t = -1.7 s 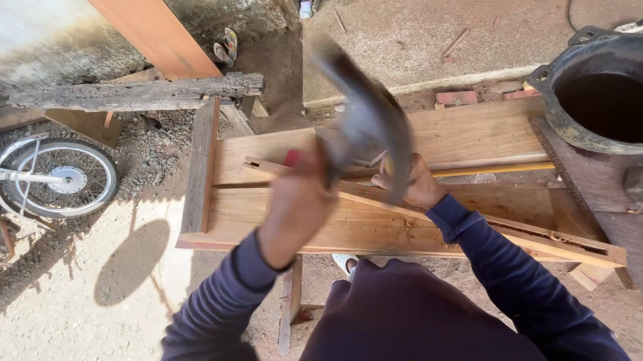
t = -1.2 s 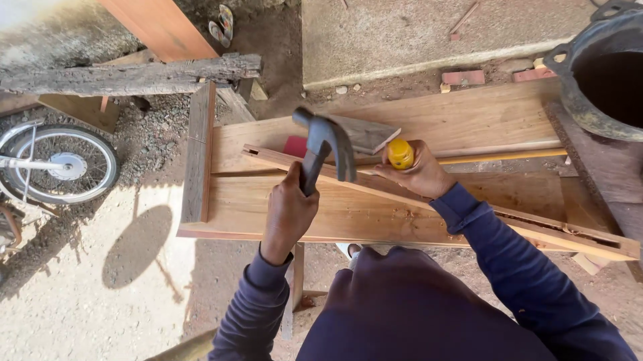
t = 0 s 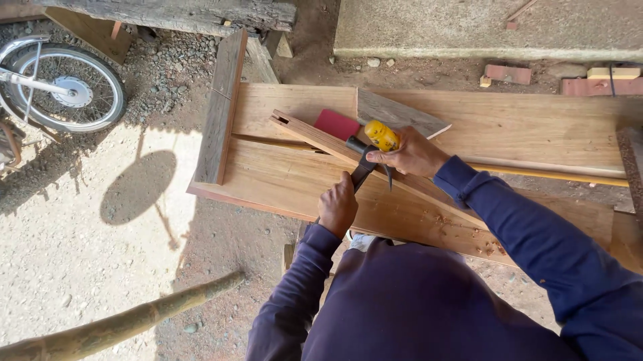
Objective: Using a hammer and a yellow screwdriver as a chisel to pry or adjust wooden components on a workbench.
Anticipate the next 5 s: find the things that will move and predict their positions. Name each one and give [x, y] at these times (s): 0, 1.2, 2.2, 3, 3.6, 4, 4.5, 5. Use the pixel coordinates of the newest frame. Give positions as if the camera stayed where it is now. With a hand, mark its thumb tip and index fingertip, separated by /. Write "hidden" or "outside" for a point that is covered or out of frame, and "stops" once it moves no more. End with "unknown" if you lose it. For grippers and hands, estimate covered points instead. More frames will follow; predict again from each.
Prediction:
black claw hammer: [363, 170] [320, 142] [345, 169] [322, 165] [321, 169] stops
yellow-handled screwdriver: [392, 143] [402, 152] [398, 154] [385, 163] [392, 188] [397, 215] stops
left hand: [346, 188]/[345, 180] [326, 173]/[313, 170] [340, 195]/[334, 187] [317, 187]/[309, 178] stops
right hand: [368, 159]/[383, 160] [385, 172]/[393, 167] [381, 172]/[385, 170] [363, 164]/[368, 161] [365, 194]/[368, 183] [368, 231]/[370, 207] [374, 230]/[371, 204] [378, 231]/[375, 207]

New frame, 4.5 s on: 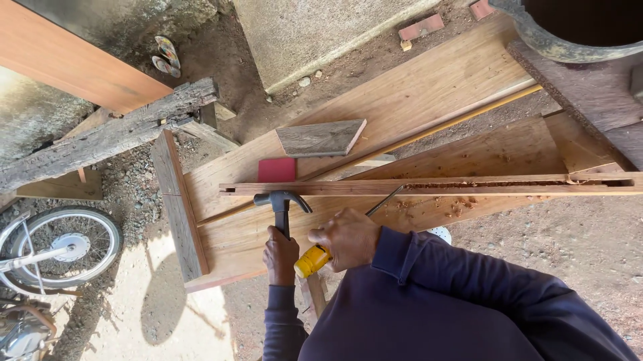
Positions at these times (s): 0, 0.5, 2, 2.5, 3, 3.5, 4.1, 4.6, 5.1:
black claw hammer: [281, 218] [280, 218] [237, 217] [314, 202] [321, 205] [319, 206] [279, 230] [232, 249] [233, 249]
yellow-handled screwdriver: [342, 238] [345, 238] [367, 165] [377, 165] [365, 181] [356, 190] [338, 196] [330, 192] [357, 143]
left hand: [289, 238]/[278, 233] [287, 238]/[276, 234] [266, 232]/[251, 244] [302, 238]/[287, 218] [302, 236]/[289, 217] [301, 236]/[293, 222] [283, 253]/[268, 256] [257, 255]/[248, 262] [254, 253]/[247, 260]
right hand: [334, 264]/[321, 241] [337, 263]/[324, 243] [348, 188]/[363, 181] [351, 194]/[358, 187] [351, 194]/[350, 183] [346, 201]/[338, 186] [314, 210]/[311, 199] [311, 205]/[313, 195] [338, 156]/[345, 149]

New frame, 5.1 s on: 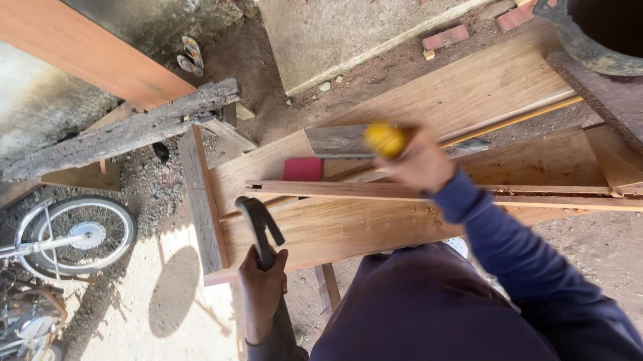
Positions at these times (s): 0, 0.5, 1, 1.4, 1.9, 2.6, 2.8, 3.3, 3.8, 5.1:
black claw hammer: [263, 246] [317, 238] [321, 235] [316, 233] [289, 230] [365, 216] [306, 207] [328, 212] [329, 213] [310, 210]
yellow-handled screwdriver: [397, 146] [465, 146] [446, 150] [392, 177] [399, 173] [399, 179] [390, 178] [391, 179] [396, 177] [391, 173]
left hand: [283, 251]/[276, 258] [333, 249]/[320, 257] [337, 248]/[325, 255] [334, 247]/[324, 255] [314, 242]/[306, 239] [332, 239]/[323, 222] [306, 227]/[293, 233] [318, 239]/[307, 235] [326, 234]/[320, 222] [321, 228]/[311, 224]
right hand: [377, 159]/[384, 152] [437, 148]/[451, 147] [416, 153]/[430, 155] [372, 195]/[377, 188] [382, 194]/[389, 188] [372, 204]/[368, 190] [374, 197]/[371, 186] [377, 199]/[378, 191] [380, 197]/[384, 189] [374, 190]/[376, 180]

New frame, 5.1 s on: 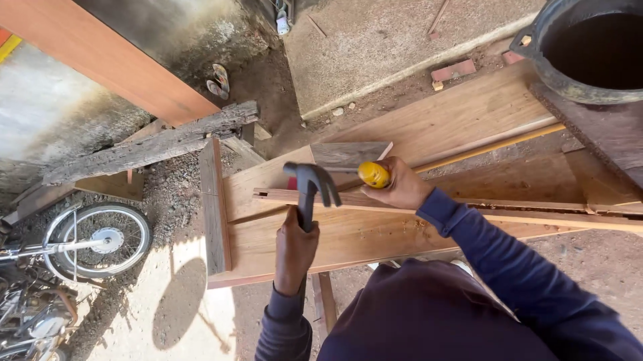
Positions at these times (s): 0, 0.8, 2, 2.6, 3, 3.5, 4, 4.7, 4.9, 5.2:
black claw hammer: [306, 206] [312, 214] [317, 218] [315, 217] [314, 218] [311, 216] [225, 210] [362, 213] stops
yellow-handled screwdriver: [380, 178] [352, 188] [463, 143] [445, 164] [419, 168] [407, 178] [400, 182] hidden hidden hidden
left hand: [314, 223]/[306, 218] [312, 236]/[305, 228] [315, 237]/[305, 227] [312, 237]/[303, 227] [313, 237]/[304, 228] [314, 234]/[305, 231] [266, 218]/[255, 221] [352, 234]/[342, 213] [356, 237]/[342, 225] [361, 236]/[343, 228]
right hand: [363, 192]/[366, 184] [331, 192]/[335, 185] [434, 146]/[445, 148] [419, 164]/[431, 168] [394, 177]/[405, 175] [382, 190]/[394, 186] [378, 196]/[391, 193] [376, 208]/[377, 194] [379, 209]/[382, 183] [380, 207]/[387, 173]

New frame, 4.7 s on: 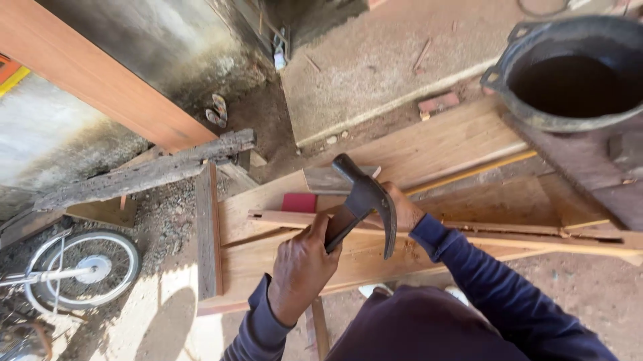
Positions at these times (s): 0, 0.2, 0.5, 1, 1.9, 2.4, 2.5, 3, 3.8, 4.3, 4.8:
black claw hammer: [347, 218] [347, 218] [349, 219] [336, 202] [269, 194] [225, 209] [299, 205] [243, 196] [330, 216] [331, 213] [285, 192]
yellow-handled screwdriver: hidden hidden hidden [379, 191] [373, 193] [372, 192] [375, 194] [372, 192] [371, 202] [371, 196] [371, 190]
left hand: [338, 237]/[328, 218] [342, 241]/[328, 230] [346, 240]/[330, 233] [340, 226]/[322, 218] [275, 214]/[264, 212] [257, 216]/[244, 212] [301, 238]/[288, 222] [269, 213]/[256, 210] [315, 244]/[307, 221] [310, 246]/[301, 214] [288, 226]/[274, 212]
right hand: [361, 218]/[363, 205] [365, 219]/[368, 195] [366, 218]/[373, 187] [363, 207]/[361, 191] [359, 211]/[360, 203] [358, 211]/[363, 203] [360, 211]/[362, 199] [358, 210]/[363, 203] [357, 208]/[353, 195] [360, 204]/[360, 192] [354, 210]/[358, 201]

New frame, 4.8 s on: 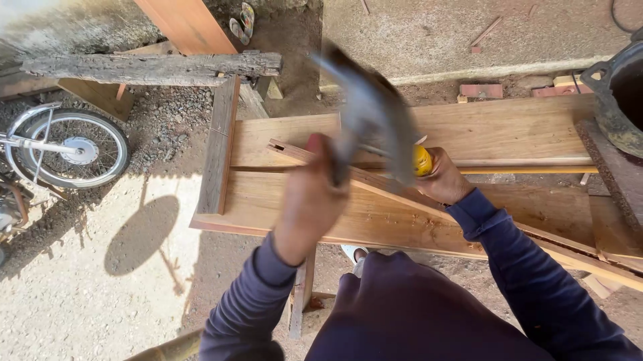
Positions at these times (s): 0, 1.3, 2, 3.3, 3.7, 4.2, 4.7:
black claw hammer: [354, 135] [380, 170] [340, 201] stops
yellow-handled screwdriver: [424, 163] hidden [386, 167] [458, 176] [541, 204] [547, 207] [542, 220]
left hand: [346, 173]/[334, 153] [360, 194]/[356, 183] [329, 224]/[326, 216] stops
right hand: [399, 179]/[405, 171] [398, 176]/[399, 166] [370, 177]/[375, 171] [425, 171]/[435, 176] [548, 185]/[545, 192] [549, 188]/[546, 200] [517, 201]/[519, 203]

